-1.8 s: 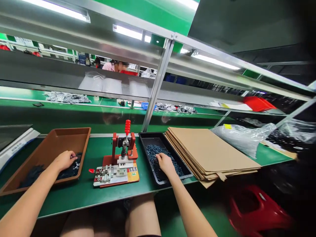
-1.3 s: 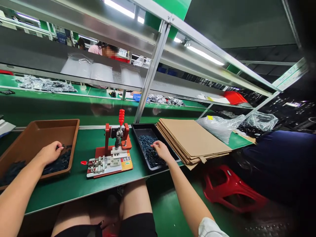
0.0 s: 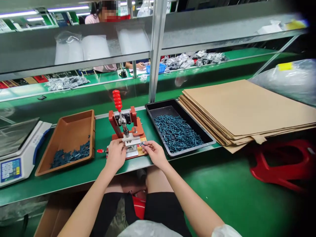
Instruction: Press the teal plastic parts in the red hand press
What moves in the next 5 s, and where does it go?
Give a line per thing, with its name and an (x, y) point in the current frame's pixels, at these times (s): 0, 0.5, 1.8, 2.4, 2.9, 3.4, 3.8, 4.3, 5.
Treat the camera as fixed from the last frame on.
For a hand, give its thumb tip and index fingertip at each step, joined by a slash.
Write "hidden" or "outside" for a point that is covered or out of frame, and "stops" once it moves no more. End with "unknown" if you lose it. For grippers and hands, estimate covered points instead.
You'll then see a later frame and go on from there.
red ribbed press lever: (118, 101) (118, 101) (118, 101) (118, 101) (125, 125) (120, 121) (118, 111) (117, 102) (117, 102)
small red-tipped toggle clamp: (101, 151) (101, 151) hidden (113, 137) hidden hidden hidden hidden (105, 152)
left hand: (126, 147)/(127, 147) (128, 147)/(129, 145) (100, 141)/(99, 135) (113, 136)/(113, 128) (134, 122)/(132, 110) (135, 120)/(133, 115) (129, 98)/(126, 98) (116, 129)/(104, 115) (107, 145)/(113, 143)
right hand: (144, 146)/(144, 145) (142, 146)/(141, 146) (134, 146)/(129, 146) (135, 145)/(132, 143) (136, 147)/(130, 143) (136, 145)/(132, 142) (137, 144)/(133, 143) (137, 144)/(134, 145) (132, 147)/(131, 147)

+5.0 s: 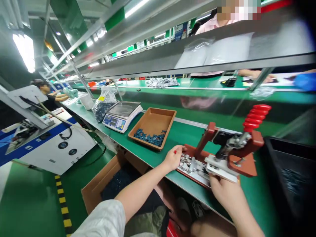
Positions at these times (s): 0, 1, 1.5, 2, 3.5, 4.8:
left hand: (182, 147)/(185, 149) (137, 166)/(139, 163) unknown
right hand: (210, 170)/(206, 170) (300, 208)/(291, 202) (308, 204)/(304, 203) outside (237, 185)/(232, 181) (217, 172)/(211, 165)

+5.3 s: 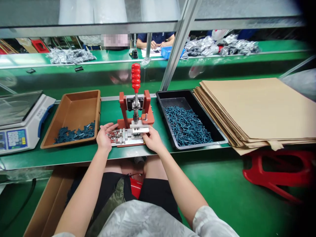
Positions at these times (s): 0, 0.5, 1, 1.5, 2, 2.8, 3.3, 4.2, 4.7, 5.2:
red ribbed press lever: (136, 78) (136, 78) (136, 78) (136, 78) (136, 78) (133, 68) (133, 80) stops
small red-tipped toggle clamp: (108, 134) (103, 135) (103, 135) (104, 134) hidden hidden (117, 133) (103, 136) stops
left hand: (102, 123)/(114, 124) (125, 139)/(124, 134) (134, 137)/(134, 135) (112, 130)/(107, 123) unknown
right hand: (142, 133)/(139, 130) (139, 133)/(135, 132) (139, 133)/(135, 129) (140, 134)/(135, 131) (142, 133)/(139, 131) (143, 133)/(136, 131) (140, 134)/(134, 127) (140, 159)/(135, 153) (175, 128)/(170, 130) (173, 124)/(172, 122)

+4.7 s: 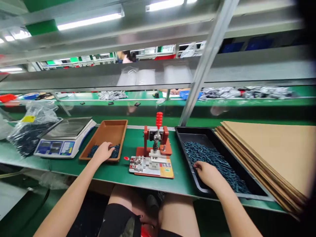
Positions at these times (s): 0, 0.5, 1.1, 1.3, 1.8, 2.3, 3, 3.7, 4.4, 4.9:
red ribbed press lever: (159, 120) (159, 120) (159, 120) (159, 120) (159, 120) (159, 120) (159, 120) (159, 120) (159, 120) (166, 142)
flat teal plastic piece: hidden (117, 146) (117, 145) (134, 155) (147, 157) hidden hidden hidden hidden hidden
thin teal plastic pin: hidden (191, 161) (171, 166) (169, 166) (169, 165) (167, 164) hidden hidden hidden hidden
left hand: (113, 149)/(113, 149) (116, 147)/(115, 147) (119, 141)/(119, 142) (134, 153)/(135, 151) (146, 158)/(148, 157) (151, 162)/(150, 163) (152, 168)/(152, 163) (152, 168)/(153, 165) (145, 149)/(144, 141) (176, 140)/(172, 130)
right hand: (196, 167)/(192, 168) (193, 160)/(191, 158) (171, 167)/(169, 164) (172, 167)/(169, 165) (171, 167)/(169, 165) (170, 168)/(168, 165) (156, 164)/(153, 159) (158, 164)/(153, 160) (159, 164)/(155, 160) unknown

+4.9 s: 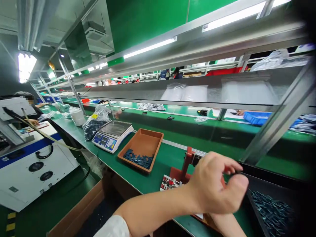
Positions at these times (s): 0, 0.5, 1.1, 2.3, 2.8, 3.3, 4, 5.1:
red ribbed press lever: (227, 176) (220, 143) (216, 144) stops
small red-tipped toggle clamp: hidden hidden (171, 179) (162, 173) stops
flat teal plastic piece: hidden hidden hidden hidden (152, 155) (148, 149) hidden hidden
thin teal plastic pin: hidden hidden hidden hidden outside (254, 233) (222, 211) hidden
left hand: (249, 182)/(242, 165) (226, 145)/(225, 131) (170, 176)/(173, 174) (129, 201)/(129, 203) (153, 157)/(153, 158) (150, 150)/(150, 151) (189, 190)/(189, 193) (192, 202)/(192, 194)

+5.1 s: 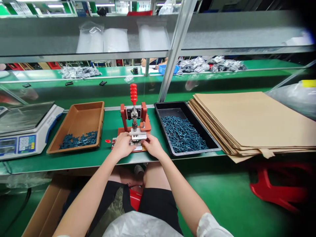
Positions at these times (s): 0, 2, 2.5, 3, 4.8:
red ribbed press lever: (133, 93) (133, 93) (139, 124) (132, 96) (132, 96)
left hand: (135, 146)/(134, 141) (133, 101)/(122, 86) (146, 124)/(144, 115) (127, 108)/(124, 97) (80, 148)/(83, 145)
right hand: (142, 141)/(140, 139) (140, 141)/(135, 137) (141, 141)/(136, 138) (142, 141)/(135, 136) (168, 137)/(167, 139)

